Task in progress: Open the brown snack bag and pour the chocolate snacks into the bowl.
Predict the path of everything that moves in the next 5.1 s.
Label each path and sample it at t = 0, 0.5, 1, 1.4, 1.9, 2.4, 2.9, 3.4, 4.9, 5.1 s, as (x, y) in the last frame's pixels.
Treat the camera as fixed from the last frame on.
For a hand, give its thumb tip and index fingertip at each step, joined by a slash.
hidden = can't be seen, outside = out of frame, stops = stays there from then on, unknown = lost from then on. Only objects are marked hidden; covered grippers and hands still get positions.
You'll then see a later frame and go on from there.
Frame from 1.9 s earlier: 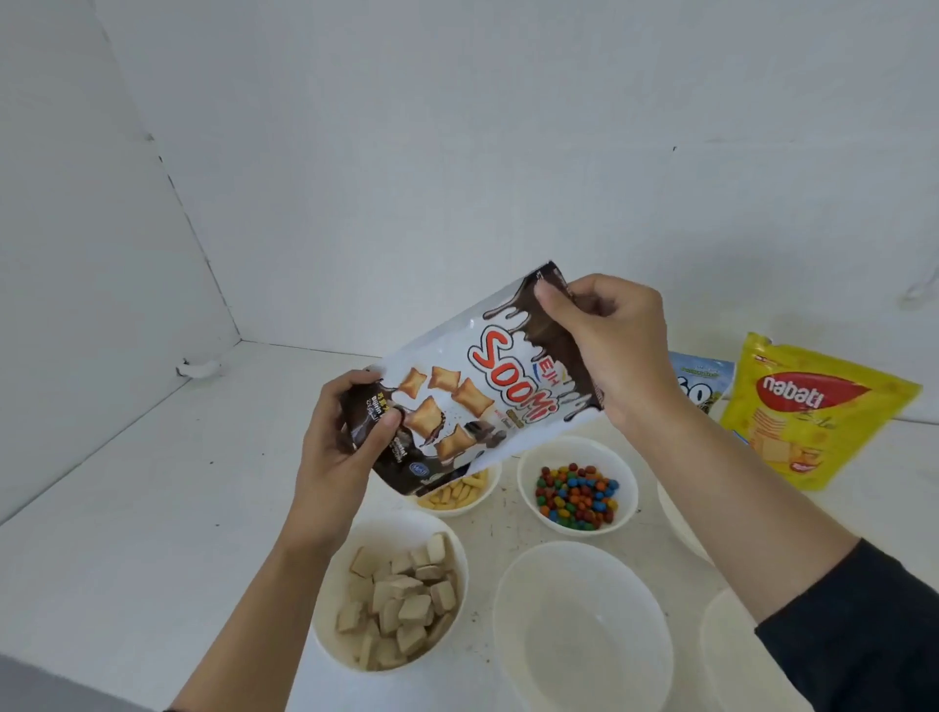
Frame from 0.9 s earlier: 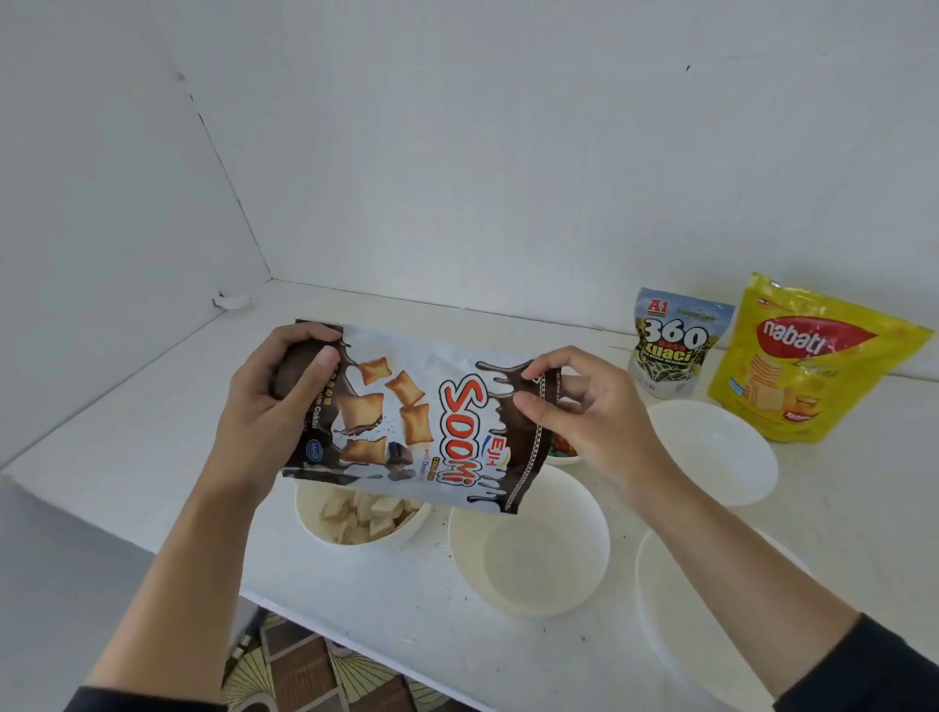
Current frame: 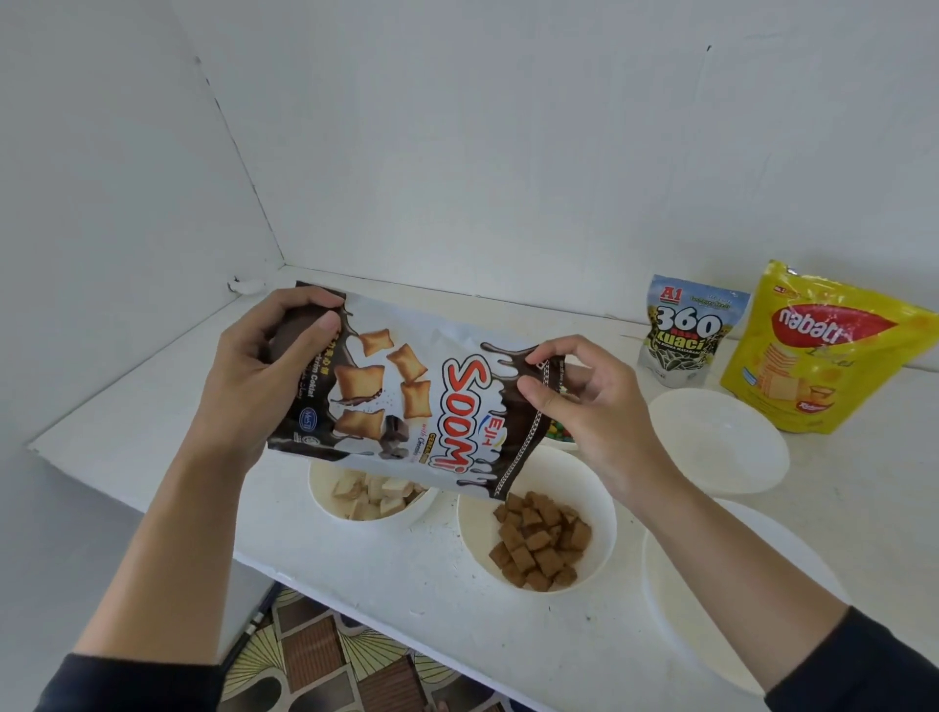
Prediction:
brown and white Soomi snack bag: (417, 393) (417, 397) (426, 388) (438, 343) (460, 360) (466, 381) (461, 355) (459, 371) (295, 383) (167, 448)
left hand: (329, 315)/(335, 302) (354, 313)/(360, 298) (365, 299)/(376, 286) (401, 216)/(419, 206) (449, 268)/(452, 236) (440, 344)/(476, 259) (394, 316)/(410, 275) (380, 386)/(357, 343) (276, 402)/(213, 297) (160, 467)/(84, 365)
right hand: (523, 384)/(534, 366) (531, 414)/(541, 392) (536, 410)/(550, 389) (560, 380)/(575, 358) (572, 405)/(585, 386) (577, 415)/(591, 397) (554, 394)/(593, 356) (544, 373)/(571, 336) (381, 271)/(417, 259) (275, 325)/(294, 313)

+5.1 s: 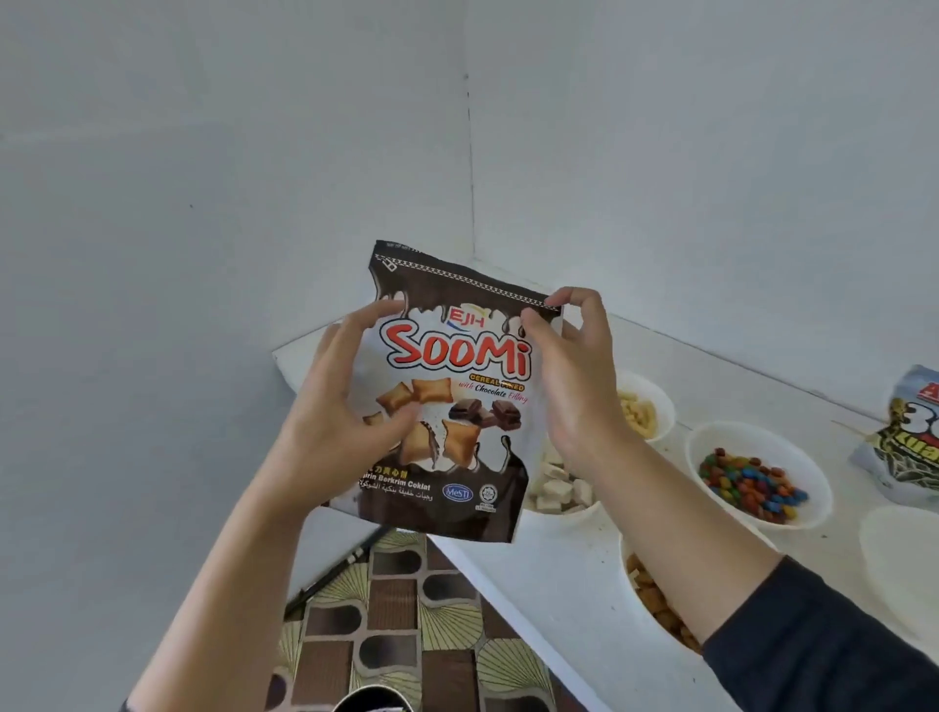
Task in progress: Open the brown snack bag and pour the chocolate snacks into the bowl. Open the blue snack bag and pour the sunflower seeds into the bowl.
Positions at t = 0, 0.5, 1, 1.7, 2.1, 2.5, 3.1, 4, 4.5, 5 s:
brown and white Soomi snack bag: (448, 392) (153, 560) (156, 653) outside outside outside outside hidden hidden hidden
blue 360 Kuaci sunflower seed bag: (910, 437) (910, 437) (910, 437) (910, 437) (910, 437) (910, 437) (910, 437) (910, 437) outside (924, 453)
left hand: (419, 404)/(403, 310) (130, 547)/(91, 493) (121, 648)/(92, 605) outside/(292, 704) outside (278, 709)/(270, 680) (219, 503)/(229, 510) (898, 355)/(901, 361) outside (923, 405)/outside
right hand: (528, 315)/(548, 308) (247, 446)/(255, 436) (231, 563)/(234, 532) (363, 676)/(356, 663) (364, 711)/(360, 699) (334, 669)/(332, 636) (345, 492)/(347, 486) outside outside outside

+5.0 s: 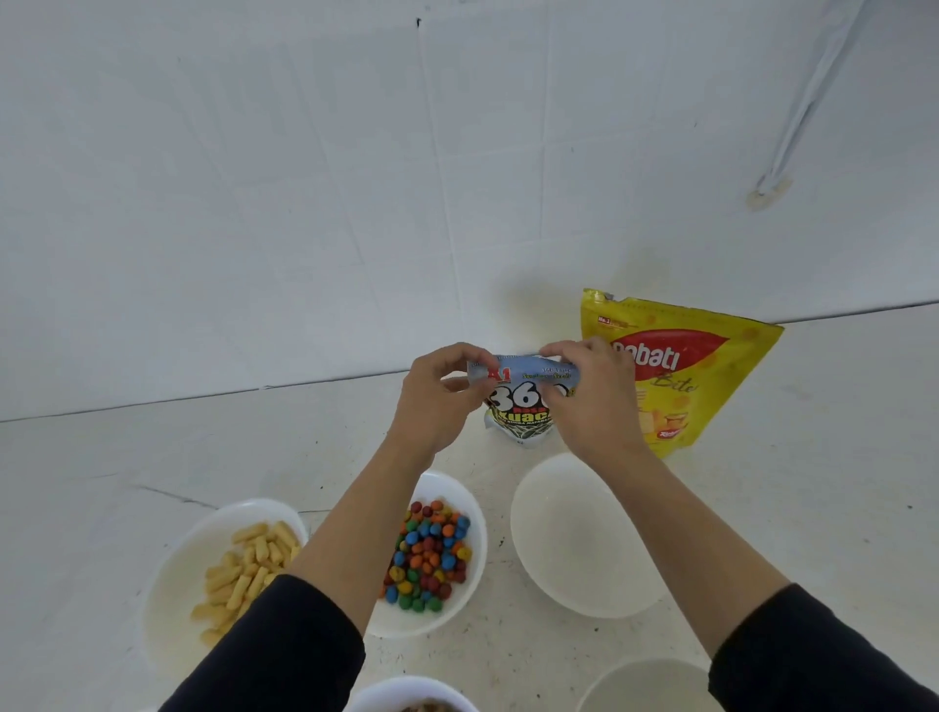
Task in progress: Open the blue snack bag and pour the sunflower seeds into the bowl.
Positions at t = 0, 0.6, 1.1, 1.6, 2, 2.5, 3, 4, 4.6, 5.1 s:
blue 360 Kuaci sunflower seed bag: (521, 399) (383, 397) outside outside outside outside outside outside outside outside
left hand: (490, 379)/(496, 368) (322, 361)/(332, 346) outside outside outside outside outside outside outside outside
right hand: (541, 376)/(540, 351) (414, 358)/(409, 321) outside outside outside outside outside outside outside outside

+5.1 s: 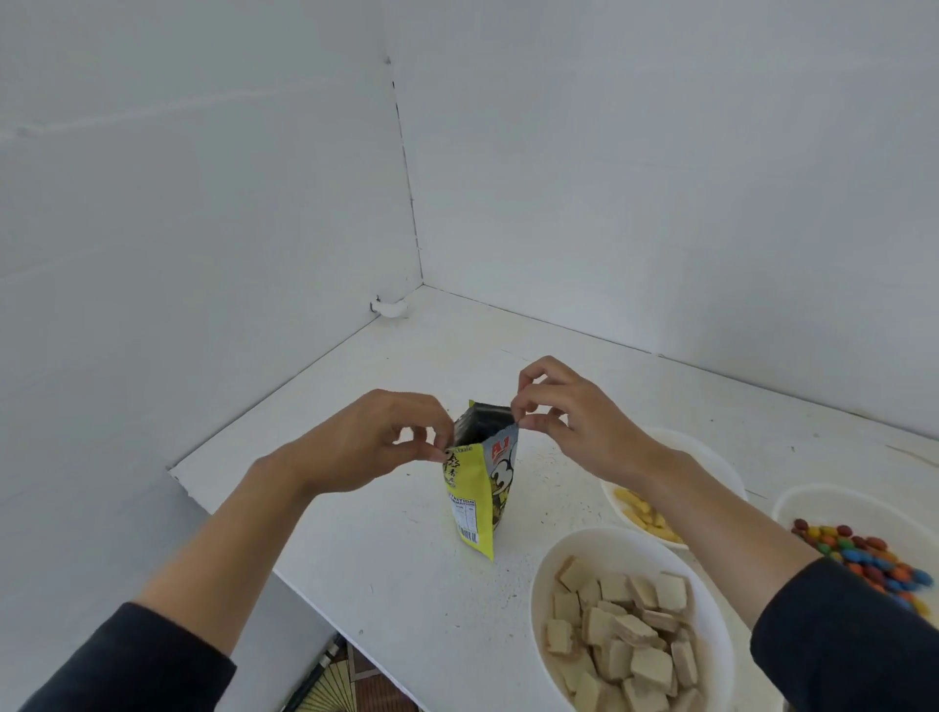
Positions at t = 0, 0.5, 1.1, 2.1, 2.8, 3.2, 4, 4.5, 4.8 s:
blue 360 Kuaci sunflower seed bag: (481, 477) (482, 471) (470, 482) (493, 488) (489, 494) (498, 464) (615, 384) outside outside
left hand: (447, 449)/(439, 453) (456, 418)/(454, 426) (450, 423)/(448, 436) (471, 456)/(447, 452) (470, 440)/(465, 421) (476, 441)/(480, 414) (549, 415)/(561, 374) (787, 484)/(815, 444) outside
right hand: (523, 417)/(517, 426) (510, 444)/(515, 439) (513, 448)/(501, 449) (518, 455)/(546, 457) (475, 475)/(482, 471) (481, 395)/(493, 403) (667, 277)/(678, 314) outside outside

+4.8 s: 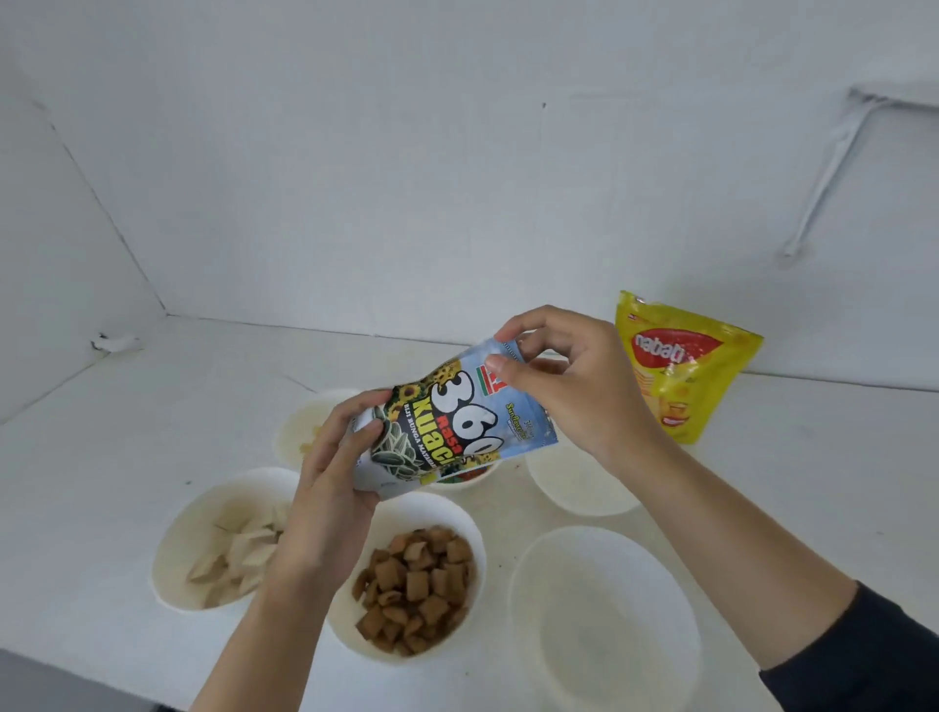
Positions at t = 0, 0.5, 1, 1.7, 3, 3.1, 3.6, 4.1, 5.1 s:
blue 360 Kuaci sunflower seed bag: (449, 420) (505, 500) (499, 532) (502, 551) (498, 547) (500, 545) (498, 537) (503, 553) (500, 532)
left hand: (381, 427)/(392, 397) (437, 484)/(450, 457) (444, 503)/(454, 485) (453, 522)/(459, 502) (450, 518)/(452, 492) (456, 517)/(458, 489) (440, 502)/(450, 479) (450, 517)/(459, 495) (445, 497)/(459, 476)
right hand: (494, 359)/(499, 346) (577, 456)/(587, 447) (577, 507)/(585, 496) (587, 530)/(589, 518) (592, 538)/(597, 520) (590, 544)/(594, 528) (592, 517)/(598, 507) (590, 536)/(594, 525) (589, 515)/(600, 505)

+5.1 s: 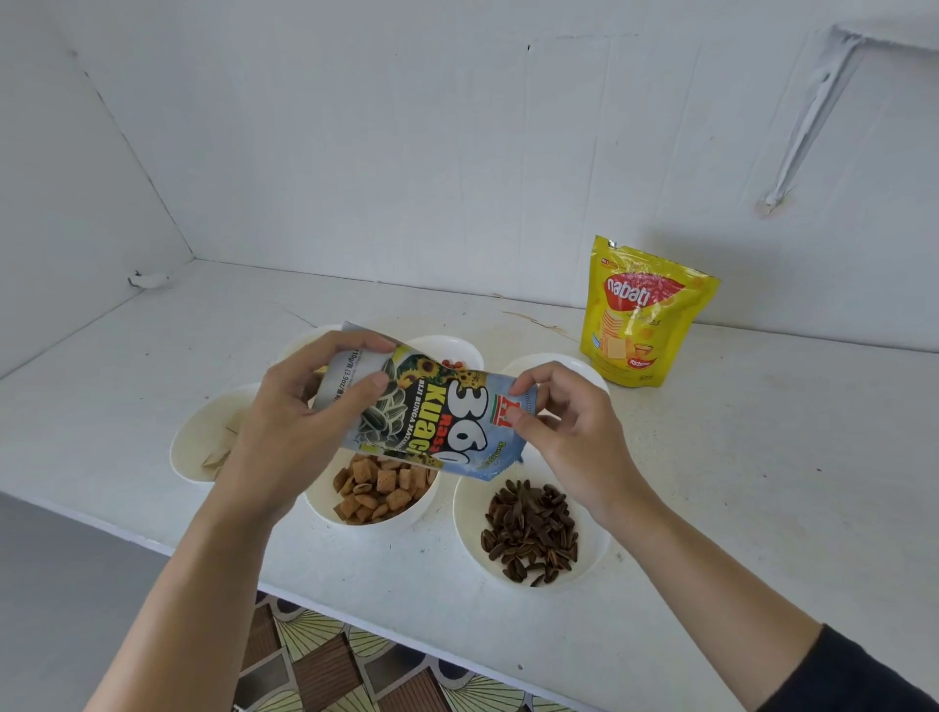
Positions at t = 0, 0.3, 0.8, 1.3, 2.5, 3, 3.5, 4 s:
blue 360 Kuaci sunflower seed bag: (425, 410) (430, 415) (427, 405) (437, 424) (444, 413) (446, 380) (463, 385) (484, 370)
left hand: (379, 376)/(388, 358) (390, 381)/(392, 357) (382, 369)/(393, 347) (395, 387)/(404, 360) (412, 377)/(426, 345) (423, 345)/(425, 307) (451, 372)/(472, 313) (485, 340)/(472, 276)
right hand: (510, 409)/(515, 398) (511, 423)/(518, 413) (512, 415)/(522, 405) (517, 431)/(525, 421) (525, 425)/(534, 416) (530, 400)/(543, 393) (541, 402)/(556, 391) (547, 404)/(566, 406)

